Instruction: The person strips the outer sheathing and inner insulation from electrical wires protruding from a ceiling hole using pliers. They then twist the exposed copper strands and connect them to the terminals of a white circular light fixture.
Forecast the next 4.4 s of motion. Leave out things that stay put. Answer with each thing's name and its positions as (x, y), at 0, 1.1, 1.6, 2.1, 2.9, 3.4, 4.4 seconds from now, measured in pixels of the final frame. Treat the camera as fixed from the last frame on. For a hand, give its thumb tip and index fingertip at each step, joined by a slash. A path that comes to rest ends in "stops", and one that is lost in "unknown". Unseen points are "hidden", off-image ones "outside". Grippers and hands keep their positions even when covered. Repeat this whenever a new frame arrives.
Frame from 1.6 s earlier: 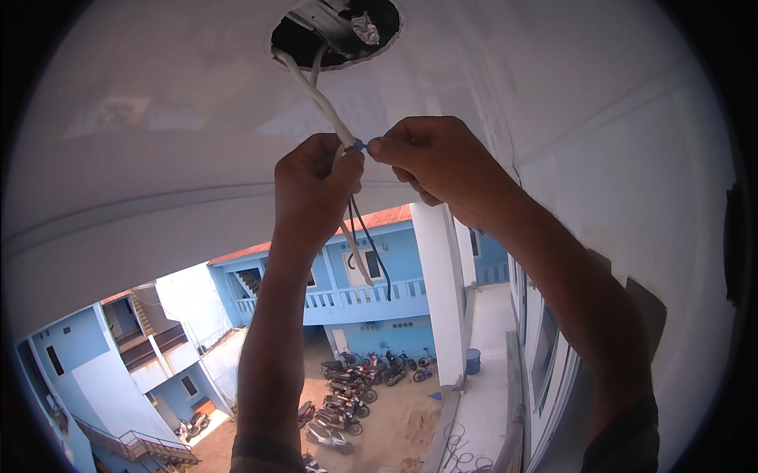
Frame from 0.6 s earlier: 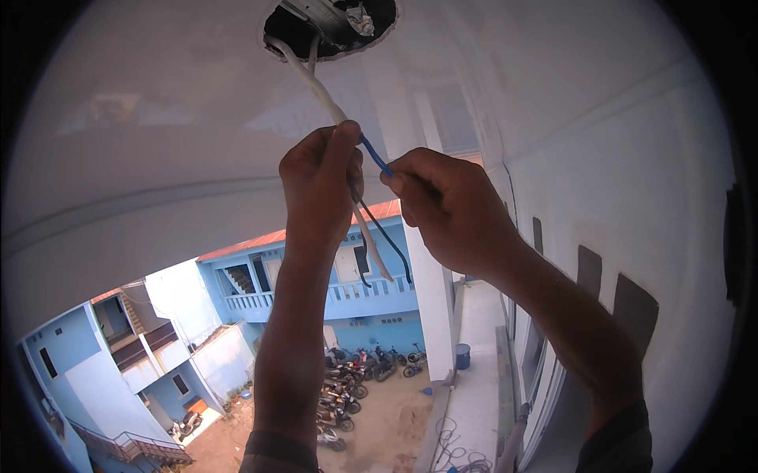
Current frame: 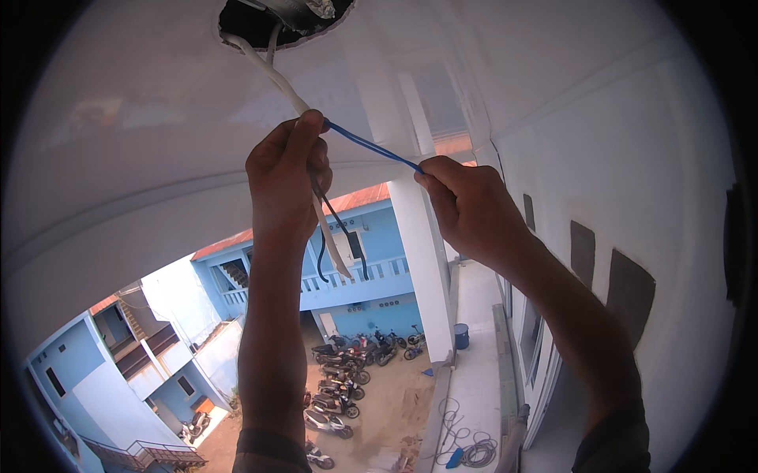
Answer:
white cable pair with blue and black wires: (307, 114) hidden hidden hidden (263, 132) (251, 142) (281, 133)
teal-handled cutting pliers: hidden (485, 471) (485, 471) hidden hidden hidden (263, 206)
right hand: (427, 186)/(429, 185) (447, 272)/(444, 274) (465, 308)/(462, 312) (474, 452)/(470, 454) outside outside (319, 187)/(344, 200)

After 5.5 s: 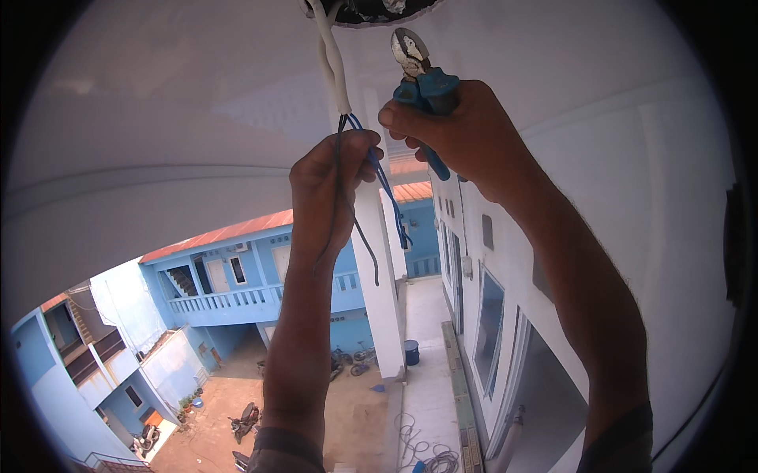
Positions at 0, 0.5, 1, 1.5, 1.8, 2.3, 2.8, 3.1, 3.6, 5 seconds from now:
white cable pair with blue and black wires: (345, 114) (342, 113) (350, 108) (351, 106) (349, 103) (351, 109) (346, 104) (345, 107) (348, 103) (334, 102)
teal-handled cutting pliers: (426, 92) (350, 69) (353, 71) (353, 69) (362, 72) (516, 305) (414, 193) (394, 191) (409, 182) (418, 187)
left hand: (355, 139)/(372, 138) (350, 140)/(372, 142) (372, 175)/(395, 175) (381, 189)/(392, 191) (373, 186)/(378, 193) (373, 194)/(376, 199) (366, 194)/(371, 197) (369, 198)/(367, 205) (372, 193)/(372, 204) (304, 192)/(358, 199)
right hand: (382, 122)/(396, 125) (352, 126)/(367, 110) (355, 126)/(366, 112) (362, 125)/(367, 109) (375, 110)/(391, 107) (514, 316)/(515, 319) (447, 221)/(437, 205) (438, 204)/(415, 166) (443, 215)/(446, 184) (458, 207)/(454, 195)

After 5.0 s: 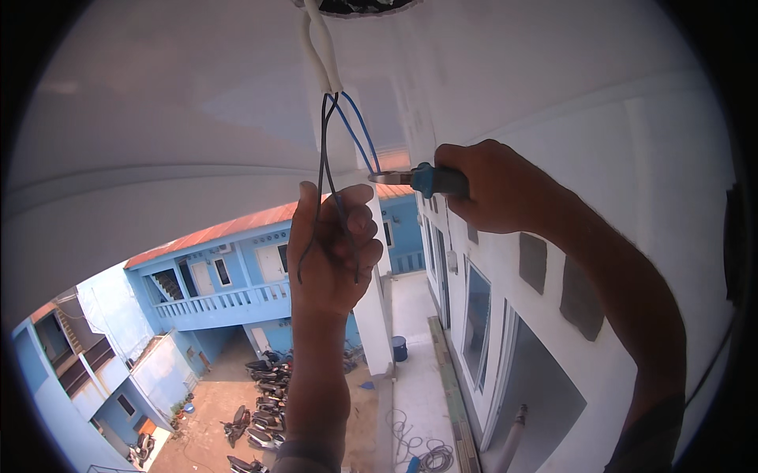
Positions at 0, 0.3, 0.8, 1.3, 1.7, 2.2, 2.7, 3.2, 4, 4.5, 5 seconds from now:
white cable pair with blue and black wires: (333, 93) (345, 84) (350, 91) (351, 90) (361, 85) (361, 85) (353, 91) (344, 88) (345, 91) (317, 134) hidden
teal-handled cutting pliers: (426, 180) (435, 174) (432, 66) (389, 56) (397, 46) (406, 48) (416, 210) (374, 185) (371, 188) (348, 171) (431, 356)
blue and black wire offcuts: hidden hidden hidden hidden (331, 190) (327, 183) (316, 185) (302, 186) (298, 199) (276, 187) hidden
left hand: (301, 186)/(357, 192) (320, 186)/(359, 180) (327, 190)/(363, 187) (337, 187)/(364, 175) (355, 184)/(358, 171) (351, 177)/(359, 176) (335, 179)/(342, 184) (320, 184)/(319, 189) (326, 195)/(329, 190) (293, 190)/(308, 176) (327, 196)/(325, 179)
right hand: (455, 199)/(450, 187) (459, 195)/(456, 184) (396, 109)/(394, 104) (356, 94)/(360, 93) (365, 91)/(370, 87) (371, 75)/(377, 91) (408, 239)/(417, 242) (379, 208)/(367, 177) (385, 204)/(373, 183) (380, 224)/(381, 204) (417, 259)/(419, 247)

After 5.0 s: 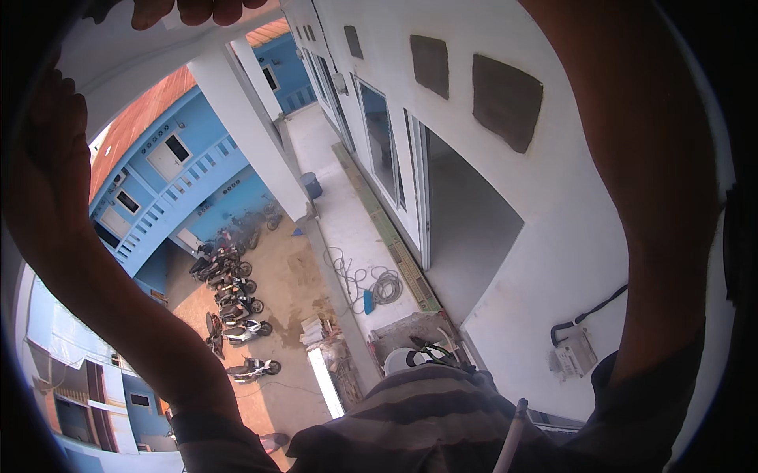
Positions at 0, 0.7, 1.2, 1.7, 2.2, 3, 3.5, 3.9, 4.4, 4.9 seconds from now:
teal-handled cutting pliers: (289, 212) (418, 308) (460, 322) (511, 402) (485, 427) (473, 419) (517, 465) hidden outside (567, 462)
cigarette: (513, 435) (513, 435) (513, 435) (513, 435) (513, 435) (513, 435) (513, 435) (513, 435) outside (473, 316)
right hand: (177, 67)/(195, 48) (410, 315)/(417, 308) (449, 327)/(455, 322) (501, 392)/(501, 397) (473, 421)/(473, 422) (467, 418)/(464, 422) (512, 460)/(515, 464) unknown

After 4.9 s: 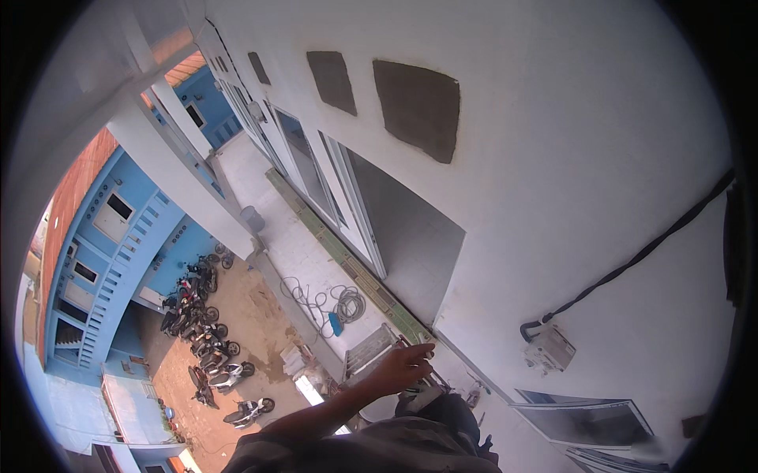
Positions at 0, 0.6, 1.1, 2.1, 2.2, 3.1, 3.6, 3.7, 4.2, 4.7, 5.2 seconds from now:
teal-handled cutting pliers: (573, 447) (508, 399) (485, 396) (478, 433) (479, 423) (479, 412) (483, 394) (483, 390) (476, 377) hidden hidden
cigarette: (429, 352) (392, 347) (362, 341) (351, 338) (350, 338) (339, 320) (333, 310) (332, 308) (318, 251) outside outside
left hand: (430, 368)/(432, 347) (378, 378)/(379, 368) (357, 355)/(358, 341) (356, 340)/(357, 329) (348, 339)/(349, 329) (358, 380)/(358, 376) (344, 347)/(346, 338) (326, 320)/(327, 306) (314, 316)/(320, 254) unknown
right hand: (478, 446)/(475, 449) (507, 392)/(497, 405) (475, 393)/(473, 398) (468, 437)/(468, 438) (470, 428)/(470, 428) (469, 420)/(469, 424) (474, 407)/(478, 405) (472, 399)/(475, 397) (458, 381)/(462, 384) (449, 359)/(455, 364) (436, 335)/(443, 344)

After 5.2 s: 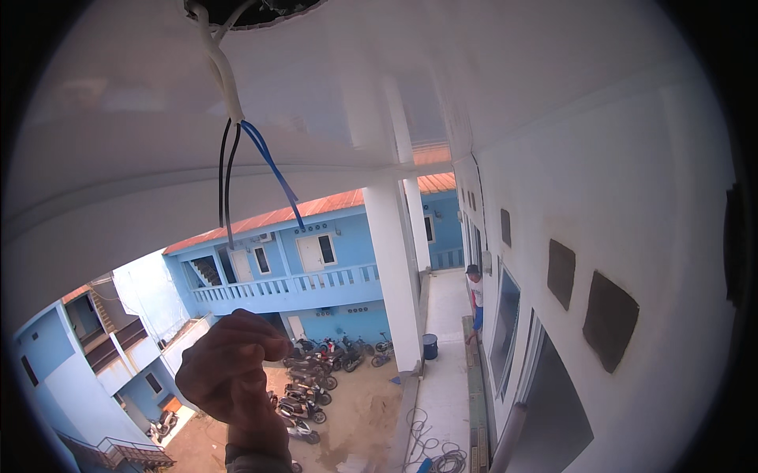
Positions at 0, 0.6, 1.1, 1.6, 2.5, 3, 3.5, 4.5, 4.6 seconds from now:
white cable pair with blue and black wires: (236, 121) (220, 83) (221, 41) (220, 30) (200, 22) (209, 32) (207, 30) (207, 101) (206, 118)
teal-handled cutting pliers: hidden (500, 449) (463, 199) (411, 95) (405, 62) (398, 76) (412, 72) (438, 130) (440, 147)
left hand: (250, 375)/(248, 336) (274, 182)/(285, 158) (351, 70)/(360, 57) (363, 37)/(366, 36) (330, 10)/(335, 18) (340, 30)/(330, 18) (359, 52)/(327, 53) (219, 119)/(260, 64) (212, 144)/(256, 84)
right hand: outside (492, 438)/(488, 447) (447, 227)/(463, 178) (396, 130)/(421, 83) (393, 92)/(421, 21) (391, 108)/(411, 65) (407, 103)/(422, 87) (421, 156)/(427, 157) (424, 169)/(429, 167)

